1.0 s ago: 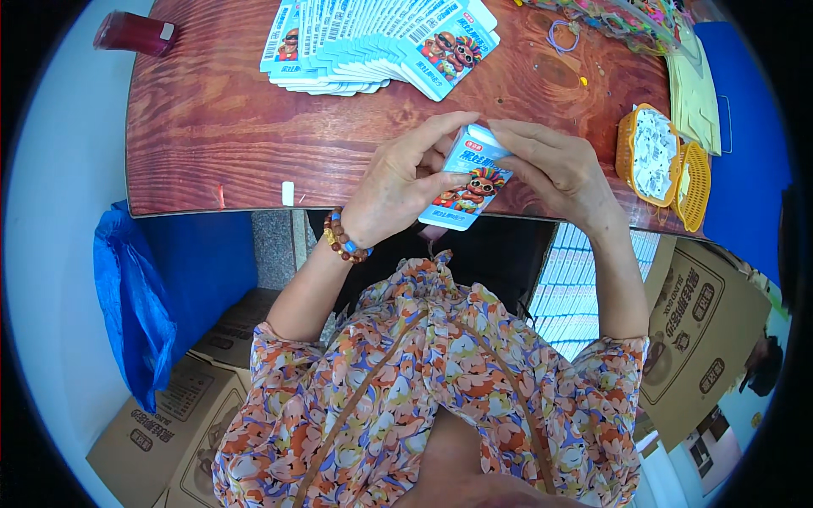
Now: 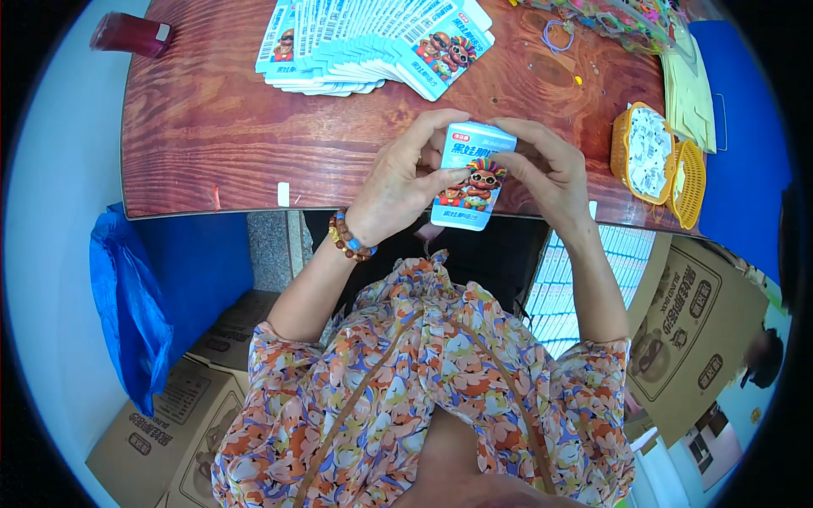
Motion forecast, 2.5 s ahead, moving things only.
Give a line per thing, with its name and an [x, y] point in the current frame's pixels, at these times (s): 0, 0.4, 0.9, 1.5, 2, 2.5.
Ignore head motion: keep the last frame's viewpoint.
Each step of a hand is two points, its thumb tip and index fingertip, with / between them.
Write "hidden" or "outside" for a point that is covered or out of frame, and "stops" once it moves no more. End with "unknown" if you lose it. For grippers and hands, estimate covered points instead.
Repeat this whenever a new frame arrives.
small blue cartoon-printed carton: [473, 177] [469, 180] [462, 159] [289, 116] [278, 136] [315, 128]
left hand: [465, 176]/[466, 114] [462, 182]/[467, 133] [429, 143]/[424, 90] [340, 127]/[259, 86] [316, 158]/[255, 121] [351, 159]/[280, 109]
right hand: [501, 160]/[495, 124] [499, 163]/[489, 141] [501, 126]/[491, 108] outside outside outside

